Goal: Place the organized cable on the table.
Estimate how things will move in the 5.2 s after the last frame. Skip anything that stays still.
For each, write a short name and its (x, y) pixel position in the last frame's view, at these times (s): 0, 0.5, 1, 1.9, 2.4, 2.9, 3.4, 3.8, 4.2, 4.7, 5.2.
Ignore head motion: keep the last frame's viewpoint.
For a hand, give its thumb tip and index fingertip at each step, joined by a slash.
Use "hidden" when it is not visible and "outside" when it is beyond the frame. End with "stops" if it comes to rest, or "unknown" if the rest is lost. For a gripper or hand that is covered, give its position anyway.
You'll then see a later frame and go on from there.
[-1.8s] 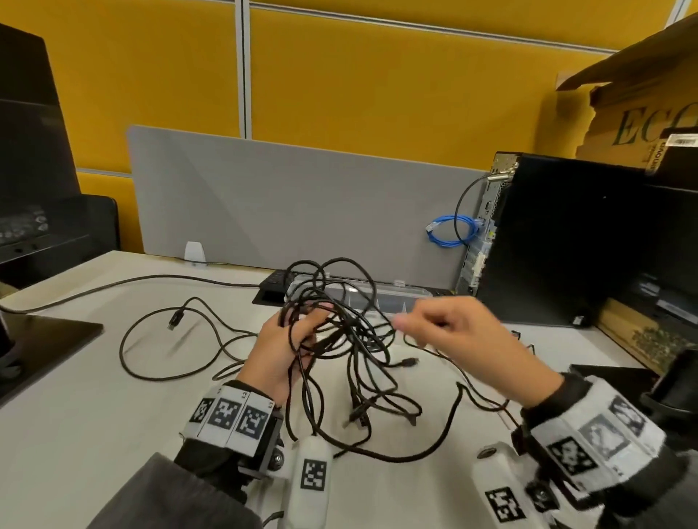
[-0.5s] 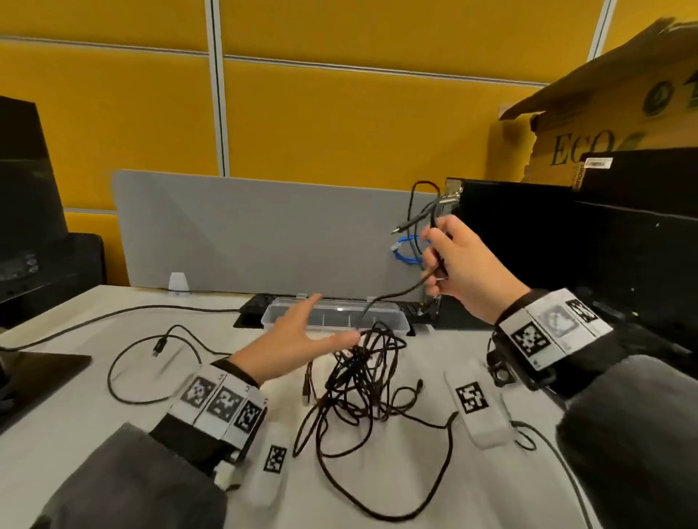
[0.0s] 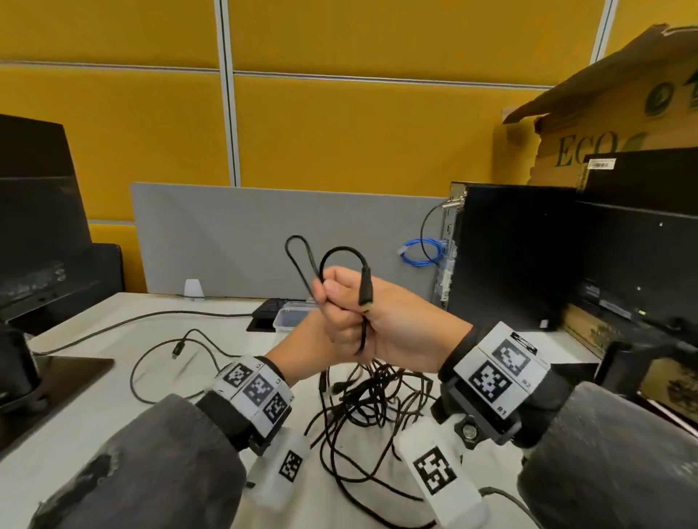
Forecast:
tangled bundle of black cables: (373, 401) (373, 401) (373, 401) (324, 412) (412, 381) (406, 387) (369, 414) (342, 379) (331, 375) (317, 378) (328, 382)
black USB cable: (333, 273) (342, 307) (185, 231) (192, 245) (147, 238) (209, 377) (173, 372) stops
left hand: (359, 347)/(367, 326) (362, 331)/(372, 302) (187, 213)/(193, 231) (204, 241)/(205, 249) (144, 225)/(136, 238) (203, 367)/(190, 348) (378, 366)/(346, 367) (327, 357)/(332, 327) (311, 355)/(318, 317) (294, 358)/(280, 333) (310, 346)/(312, 342)
right hand: (327, 283)/(328, 299) (353, 317)/(353, 328) (401, 422)/(381, 391) (367, 381)/(322, 344) (464, 403)/(480, 404) (453, 378)/(446, 362) (401, 408)/(402, 421) (430, 328)/(415, 328) (398, 384)/(404, 387) (413, 343)/(403, 338) (429, 323)/(418, 326)

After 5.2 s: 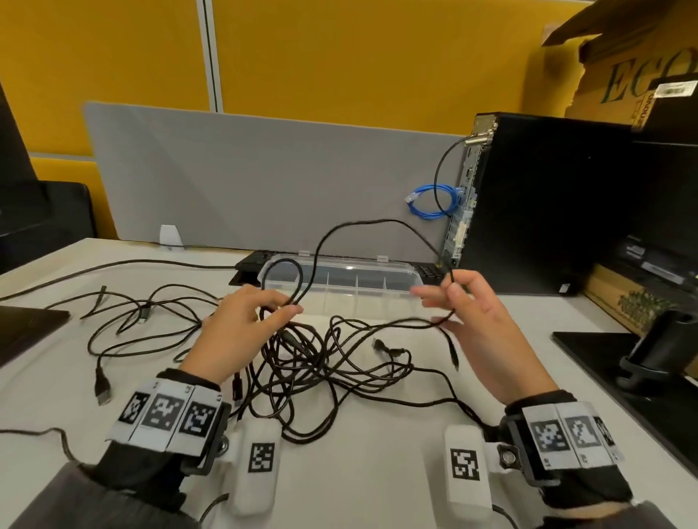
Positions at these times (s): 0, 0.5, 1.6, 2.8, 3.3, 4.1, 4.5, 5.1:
tangled bundle of black cables: (311, 360) (303, 375) (298, 354) (273, 348) (262, 333) (279, 363) (282, 377) (318, 349)
black USB cable: hidden hidden hidden hidden hidden (376, 314) (350, 299) (384, 261)
left hand: (297, 304)/(301, 299) (243, 272)/(259, 275) (207, 259)/(227, 259) (187, 270)/(209, 272) (171, 272)/(194, 272) (181, 261)/(204, 265) (202, 254)/(222, 280) (319, 321)/(310, 284)
right hand: (449, 281)/(434, 284) (603, 296)/(609, 282) (365, 337)/(353, 322) (482, 254)/(473, 246) (555, 186)/(544, 201) (330, 306)/(333, 333) (287, 321)/(292, 307) (341, 259)/(336, 271)

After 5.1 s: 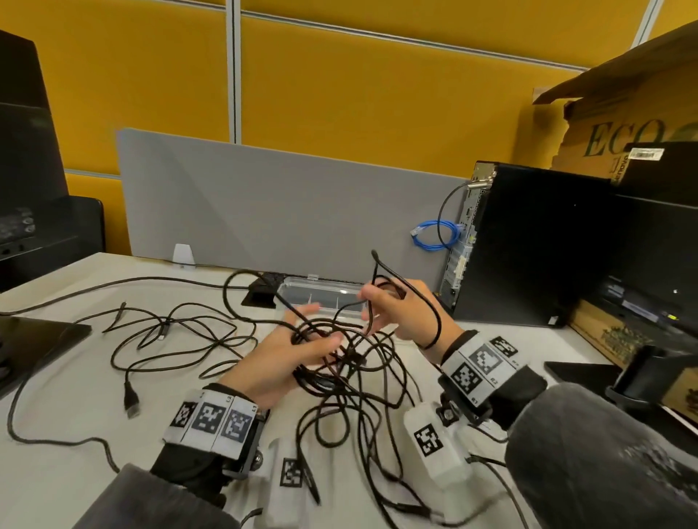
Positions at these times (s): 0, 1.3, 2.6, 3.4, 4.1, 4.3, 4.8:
tangled bundle of black cables: (340, 371) (338, 359) (410, 426) (392, 409) (373, 331) (358, 326) (366, 341)
black USB cable: (401, 292) (421, 380) (379, 299) (176, 315) (142, 321) stops
left hand: (343, 345)/(332, 310) (300, 321)/(288, 327) (341, 249)/(394, 270) (194, 356)/(169, 280) (391, 350)/(365, 339) (383, 344)/(377, 331) (361, 349)/(366, 341)
right hand: (363, 289)/(358, 299) (401, 391)/(393, 378) (380, 255)/(374, 265) (400, 438)/(399, 376) (378, 360)/(375, 341) (366, 363)/(363, 326) (407, 335)/(395, 338)

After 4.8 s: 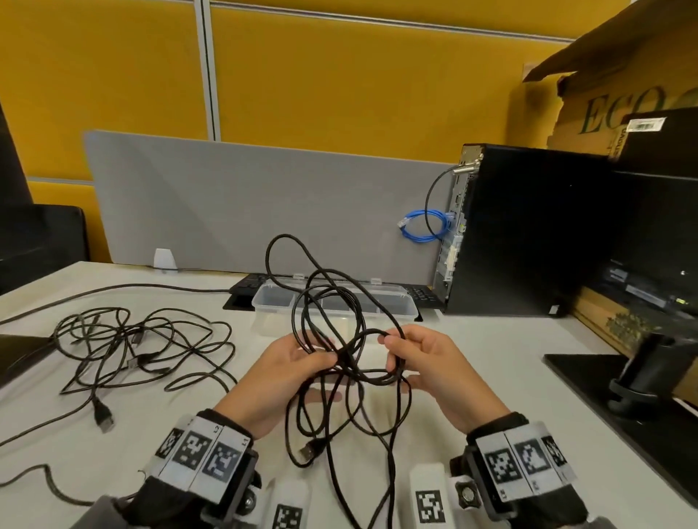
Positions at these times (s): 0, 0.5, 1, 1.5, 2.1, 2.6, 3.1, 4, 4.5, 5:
tangled bundle of black cables: (340, 344) (336, 351) (326, 352) (322, 349) (300, 346) (322, 330) (330, 318) (305, 323) (265, 321) (282, 313)
left hand: (335, 353)/(342, 343) (290, 317)/(309, 318) (277, 308)/(299, 318) (273, 304)/(292, 313) (253, 297)/(272, 301) (301, 312)/(301, 318) (326, 341)/(311, 322) (277, 311)/(285, 319) (220, 304)/(237, 305) (261, 293)/(278, 290)
right hand: (386, 335)/(374, 338) (475, 305)/(459, 305) (505, 298)/(500, 291) (438, 298)/(431, 285) (341, 374)/(354, 359) (361, 368)/(359, 365) (359, 345)/(379, 339) (357, 257)/(352, 280) (514, 236)/(511, 259) (308, 324)/(306, 327)

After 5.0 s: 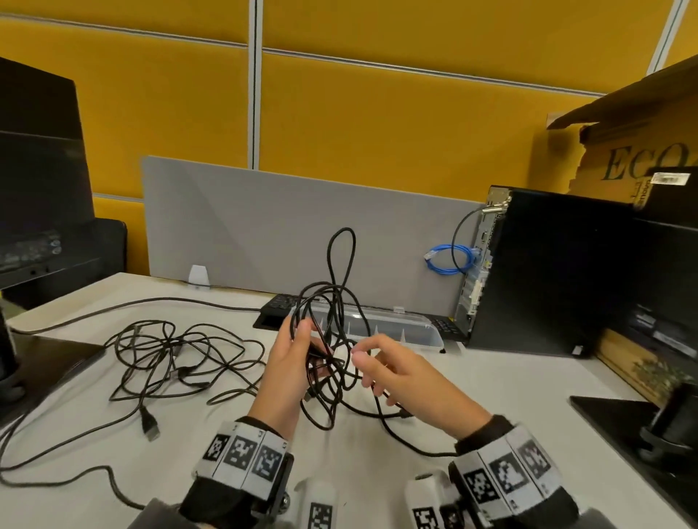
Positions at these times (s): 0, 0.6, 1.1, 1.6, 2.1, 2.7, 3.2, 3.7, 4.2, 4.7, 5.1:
tangled bundle of black cables: (327, 338) (357, 349) (351, 351) (357, 337) (378, 343) (390, 414) (393, 405) (385, 421) (390, 412) (386, 421) (369, 425)
left hand: (306, 318)/(319, 316) (318, 317)/(345, 322) (317, 320)/(341, 326) (330, 328)/(347, 338) (348, 346)/(358, 355) (354, 332)/(354, 310) (379, 383)/(378, 388) (374, 381)/(368, 390) (381, 384)/(382, 389) (378, 382)/(379, 381) (371, 388)/(368, 390)
right hand: (352, 351)/(347, 353) (425, 320)/(412, 346) (368, 367)/(363, 374) (371, 362)/(362, 370) (415, 341)/(419, 362) (397, 344)/(396, 350) (481, 271)/(469, 283) (384, 370)/(385, 359) (522, 257)/(508, 257) (397, 388)/(391, 367) (581, 237)/(586, 249)

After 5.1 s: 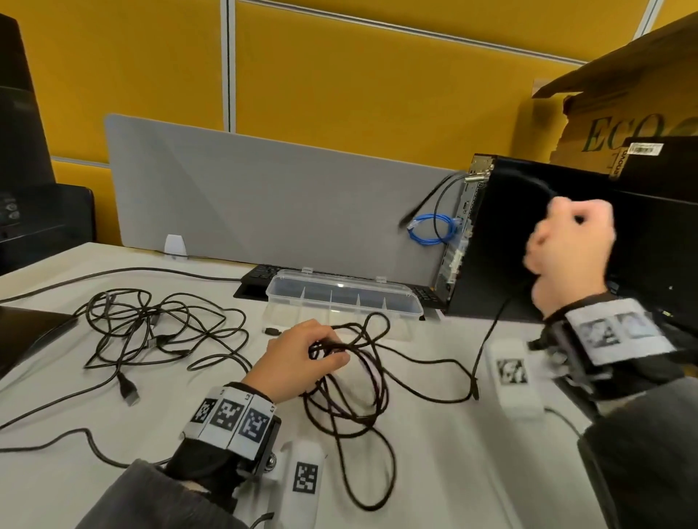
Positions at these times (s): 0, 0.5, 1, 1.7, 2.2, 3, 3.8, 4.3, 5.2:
tangled bundle of black cables: (349, 384) (342, 362) (346, 345) (300, 310) (293, 318) (311, 329) (291, 323) (310, 334) (291, 317)
left hand: (352, 351)/(349, 352) (327, 315)/(329, 322) (325, 302)/(330, 304) (256, 287)/(263, 294) (231, 290)/(240, 287) (255, 284)/(268, 285) (248, 281)/(259, 282) (284, 286)/(294, 289) (268, 278)/(284, 282)
right hand: (557, 202)/(562, 213) (522, 287)/(514, 291) (382, 315)/(370, 320) (543, 269)/(534, 278) (522, 308)/(523, 319) (443, 310)/(439, 329) (530, 312)/(526, 303) (326, 346)/(306, 334) (379, 320)/(365, 313)

